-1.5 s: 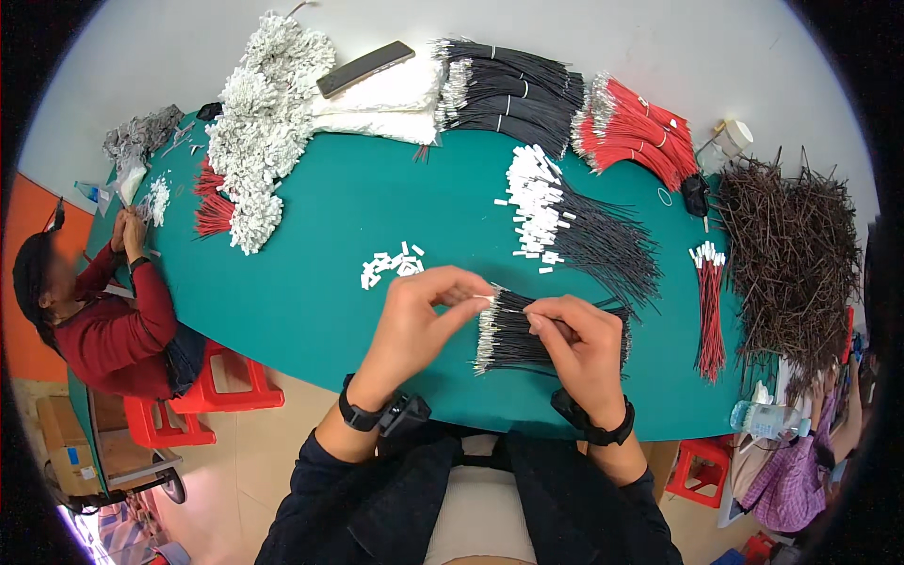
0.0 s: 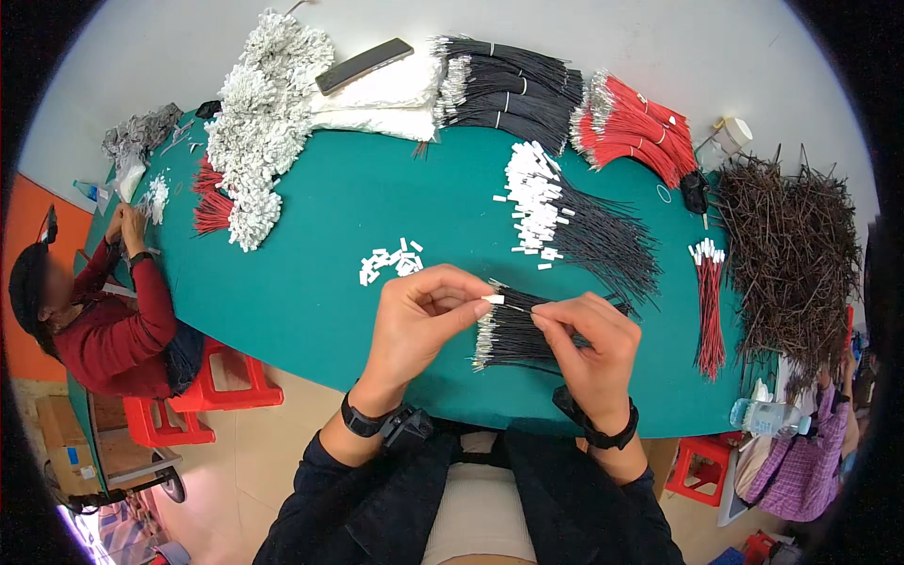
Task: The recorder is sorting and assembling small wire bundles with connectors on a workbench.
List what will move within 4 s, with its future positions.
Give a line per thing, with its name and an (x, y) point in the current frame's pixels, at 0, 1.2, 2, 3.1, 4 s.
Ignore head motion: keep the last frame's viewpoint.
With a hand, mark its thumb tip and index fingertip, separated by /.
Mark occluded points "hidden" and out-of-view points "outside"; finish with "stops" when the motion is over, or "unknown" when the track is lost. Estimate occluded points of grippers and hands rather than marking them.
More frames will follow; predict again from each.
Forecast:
small white connector housing: (493, 299) (509, 318) hidden hidden hidden
left hand: (485, 308)/(487, 291) (498, 322)/(500, 310) (420, 253)/(410, 241) (413, 252)/(408, 246) (479, 283)/(483, 277)
right hand: (539, 316)/(543, 309) (524, 323)/(526, 317) (523, 330)/(528, 321) (526, 315)/(531, 310) (538, 314)/(542, 305)

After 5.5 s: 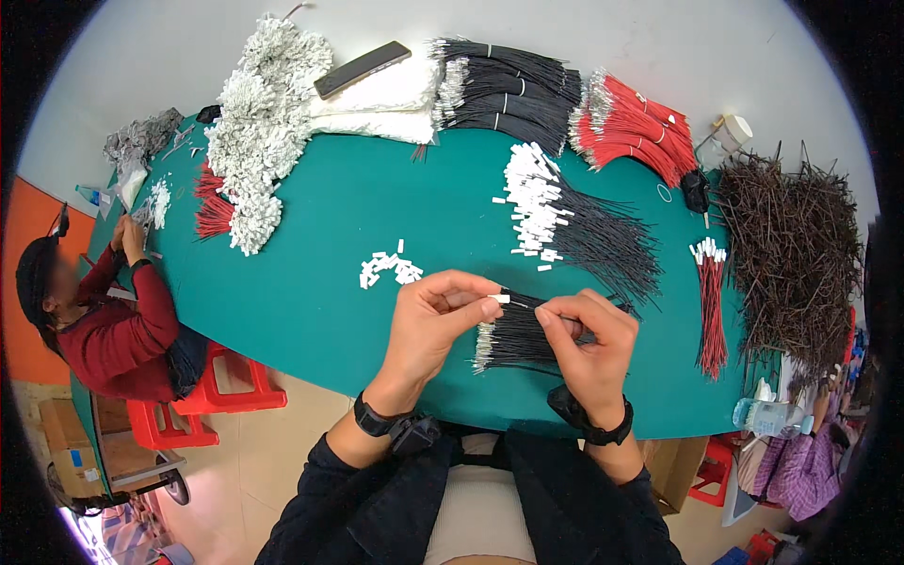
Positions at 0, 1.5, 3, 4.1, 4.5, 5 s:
small white connector housing: (499, 299) (508, 314) (491, 300) (508, 306) (511, 313) (511, 317)
left hand: (491, 303)/(493, 286) (499, 315)/(501, 302) (471, 285)/(503, 303) (498, 308)/(499, 297) (501, 317)/(503, 307) (502, 322)/(502, 313)

